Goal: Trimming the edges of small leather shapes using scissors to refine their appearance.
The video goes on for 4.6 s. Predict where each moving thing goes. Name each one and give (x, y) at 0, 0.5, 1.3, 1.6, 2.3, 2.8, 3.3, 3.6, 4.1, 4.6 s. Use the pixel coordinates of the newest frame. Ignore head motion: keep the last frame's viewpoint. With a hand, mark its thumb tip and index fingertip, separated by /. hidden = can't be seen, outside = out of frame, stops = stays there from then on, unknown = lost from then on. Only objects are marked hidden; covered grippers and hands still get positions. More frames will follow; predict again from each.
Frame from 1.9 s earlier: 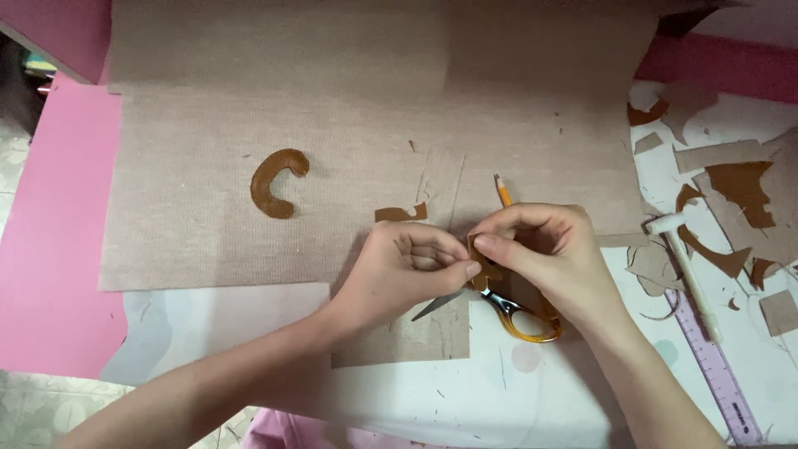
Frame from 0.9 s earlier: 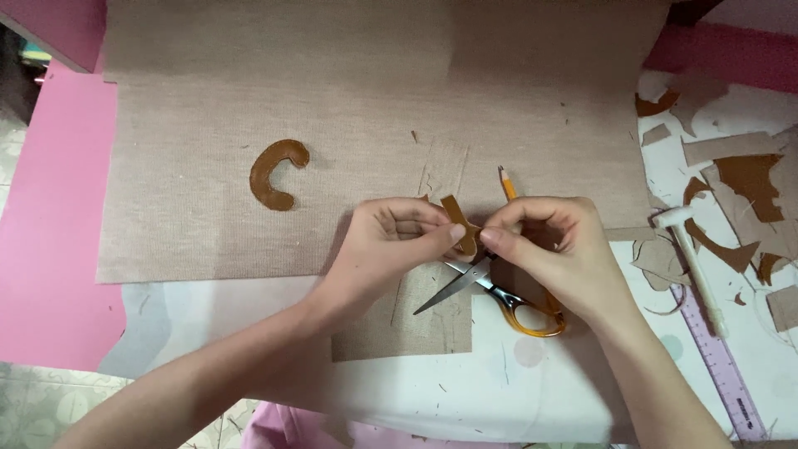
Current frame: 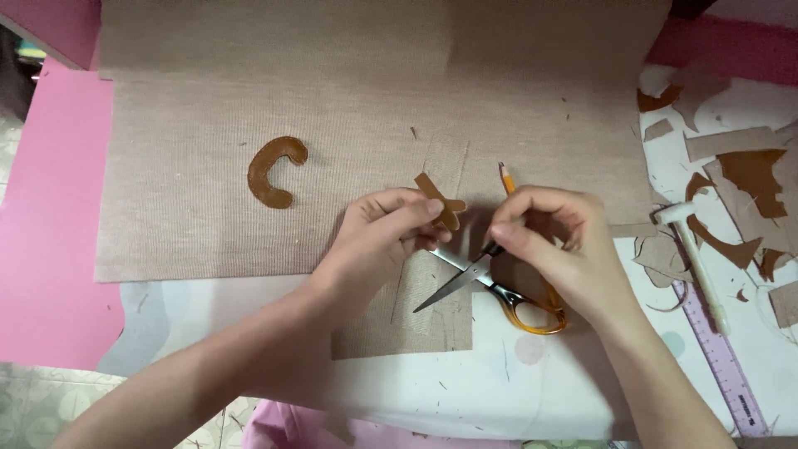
orange-handled scissors: (476, 271) (482, 276) (616, 209) (621, 209) (621, 209) (621, 209) (621, 209) (621, 209) (621, 209) (604, 204)
three-lobed brown leather cutout: (440, 205) (368, 142) (461, 229) (449, 236) (484, 215) (526, 177) (495, 195) (475, 207) (449, 215) (444, 210)
three-lobed brown leather cutout: (440, 205) (368, 142) (461, 229) (448, 235) (483, 215) (525, 176) (517, 180) (512, 182) (501, 187) (501, 187)
notched brown leather scrap: (411, 198) (411, 198) hidden hidden (377, 175) (360, 157) stops
yellow pencil: (511, 190) (511, 190) (557, 222) (544, 222) stops
left hand: (443, 203)/(444, 215) (368, 151)/(370, 170) (461, 233)/(455, 241) (443, 238)/(443, 241) (362, 176)/(369, 184) (421, 242)/(447, 221) (422, 200)/(434, 203) (444, 231)/(458, 217) (429, 206)/(469, 220) (439, 229)/(459, 227)
right hand: (488, 227)/(489, 238) (461, 302)/(461, 248) (525, 197)/(517, 176) (466, 227)/(459, 204) (493, 204)/(477, 181) (548, 201)/(544, 180) (484, 229)/(464, 206) (488, 202)/(490, 208) (503, 255)/(496, 213) (628, 233)/(620, 214)

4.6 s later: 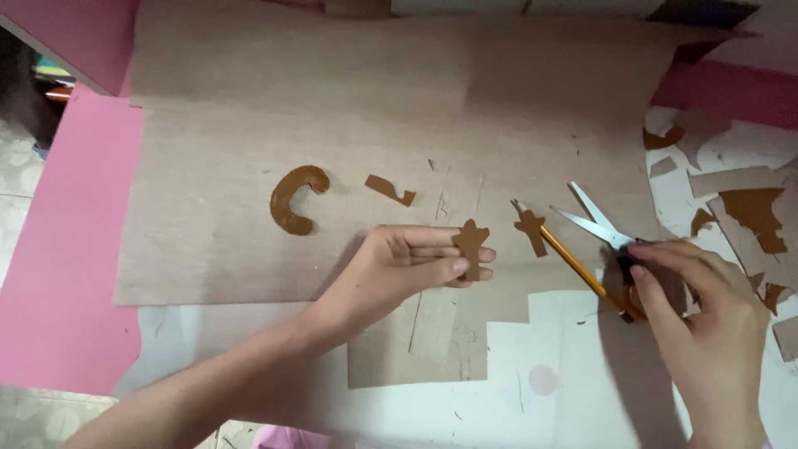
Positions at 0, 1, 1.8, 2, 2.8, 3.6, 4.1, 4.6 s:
three-lobed brown leather cutout: (532, 231) (476, 254) (477, 261) stops
left hand: (466, 264)/(484, 262) (459, 265)/(482, 239) (466, 259)/(489, 265) (467, 256)/(488, 265) (477, 282)/(491, 270) stops
right hand: (643, 271)/(635, 252) (484, 254)/(489, 244) (480, 257)/(496, 236) (487, 258)/(491, 242) (487, 253)/(494, 246) (505, 252)/(495, 238) (491, 250)/(501, 253) (491, 252)/(500, 258)

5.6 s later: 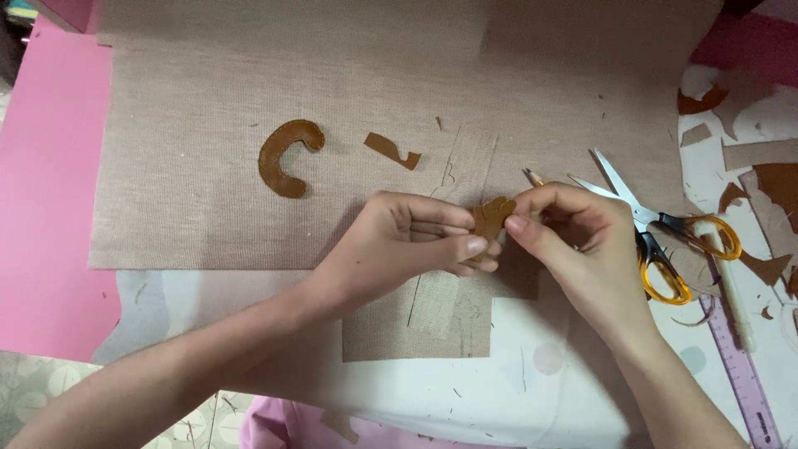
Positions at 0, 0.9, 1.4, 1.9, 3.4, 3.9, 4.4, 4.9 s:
three-lobed brown leather cutout: (485, 221) (485, 223) (482, 222) (492, 204) (489, 211) (490, 216) (491, 219) (482, 228)
left hand: (482, 246)/(486, 249) (480, 244)/(491, 248) (467, 222)/(468, 203) (478, 235)/(498, 208) (476, 249)/(487, 220) (483, 261)/(487, 222) (478, 251)/(493, 224) (479, 240)/(485, 220)
right hand: (505, 217)/(511, 227) (503, 220)/(509, 228) (519, 213)/(520, 225) (507, 218)/(496, 217) (506, 213)/(508, 208) (507, 210)/(508, 224) (508, 213)/(508, 216) (497, 221)/(501, 231)

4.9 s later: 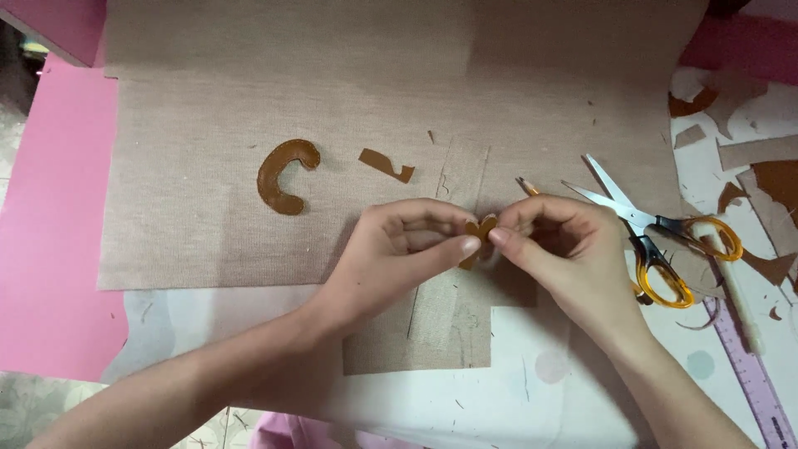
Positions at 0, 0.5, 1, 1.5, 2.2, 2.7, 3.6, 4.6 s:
orange-handled scissors: (638, 220) (638, 220) (638, 220) (638, 220) (664, 222) (537, 318) (498, 312) (591, 258)
three-lobed brown leather cutout: (475, 238) (462, 243) (461, 243) (462, 246) (455, 253) (455, 259) (453, 270) (470, 290)
three-lobed brown leather cutout: (478, 241) (463, 245) (462, 246) (464, 249) (456, 255) (456, 262) (453, 270) (470, 292)
left hand: (472, 250)/(477, 230) (466, 239)/(472, 235) (464, 241)/(468, 234) (462, 242)/(463, 237) (453, 245)/(451, 245) (451, 252)/(455, 246) (460, 272)/(456, 260) (478, 282)/(479, 287)
right hand: (489, 231)/(494, 241) (491, 233)/(484, 232) (486, 242)/(488, 244) (672, 283)/(696, 236) (683, 268)/(710, 242) (527, 381)/(530, 349) (482, 372)/(519, 359) (539, 327)/(542, 324)

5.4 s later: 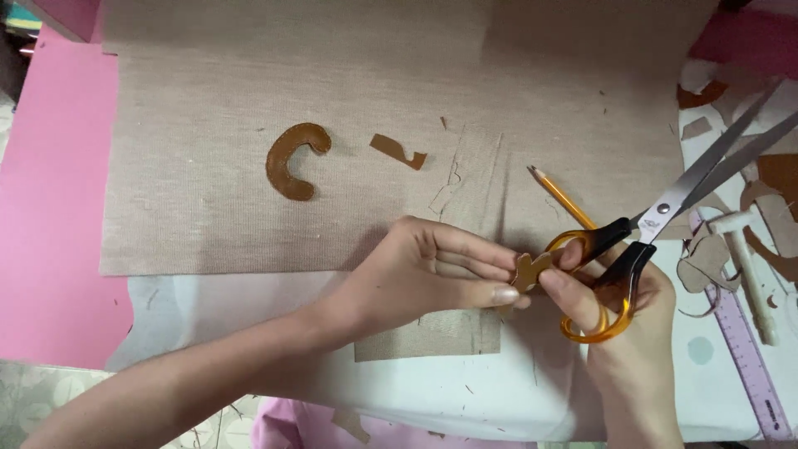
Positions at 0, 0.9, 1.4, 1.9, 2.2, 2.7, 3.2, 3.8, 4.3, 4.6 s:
orange-handled scissors: (656, 218) (633, 233) (551, 291) (564, 316) (565, 321) (572, 339) (661, 339) (685, 191) stops
three-lobed brown leather cutout: (527, 273) (508, 277) (506, 275) (505, 307) (505, 315) (506, 322) (516, 328) (473, 212) (433, 169) (439, 180)
three-lobed brown leather cutout: (530, 273) (511, 277) (507, 275) (505, 307) (505, 315) (506, 322) (516, 328) (473, 212) (433, 169) (439, 180)
left hand: (510, 300)/(517, 270) (509, 282)/(509, 279) (498, 278)/(494, 272) (497, 307)/(506, 300) (491, 318)/(509, 304) (498, 338)/(510, 310) (506, 331)/(508, 321) (466, 213)/(473, 209) (422, 156)/(423, 168) (431, 172)/(430, 180)
right hand: (547, 274)/(567, 267) (525, 283)/(547, 281) (546, 364)/(560, 340) (581, 399)/(598, 336) (585, 402)/(613, 337) (596, 417)/(646, 362) (659, 340)/(677, 339) (560, 257)/(545, 210) (445, 262)/(442, 227) (469, 294)/(486, 256)

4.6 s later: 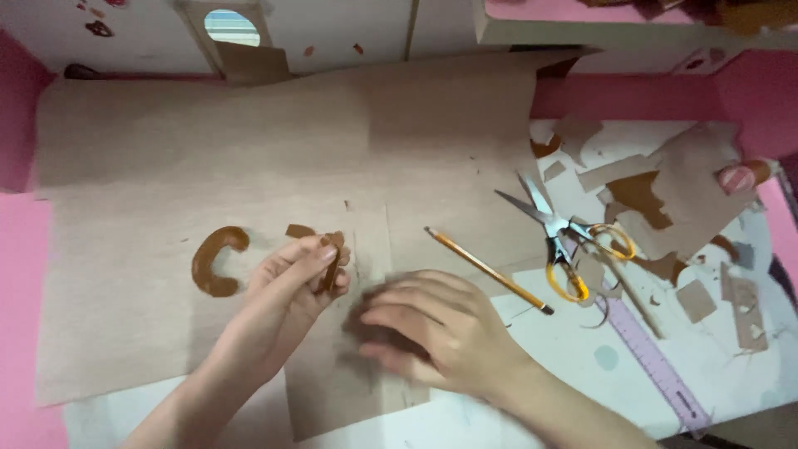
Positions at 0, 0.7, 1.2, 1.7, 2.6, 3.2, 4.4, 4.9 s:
three-lobed brown leather cutout: (334, 259) (349, 276) (363, 288) (357, 297) (337, 296) (337, 296) (337, 296) hidden
three-lobed brown leather cutout: (334, 259) (352, 276) (371, 287) (365, 294) (370, 293) hidden hidden hidden
thin sewing needle: hidden hidden hidden hidden (391, 259) (383, 272) (324, 237) hidden
left hand: (327, 254)/(325, 262) (350, 267)/(351, 274) (369, 284)/(372, 289) (367, 296)/(363, 274) (369, 293)/(367, 284) (372, 300)/(370, 274) (306, 241)/(318, 243) (354, 280)/(360, 287)
right hand: (362, 353)/(370, 318) (652, 294)/(667, 291) unknown

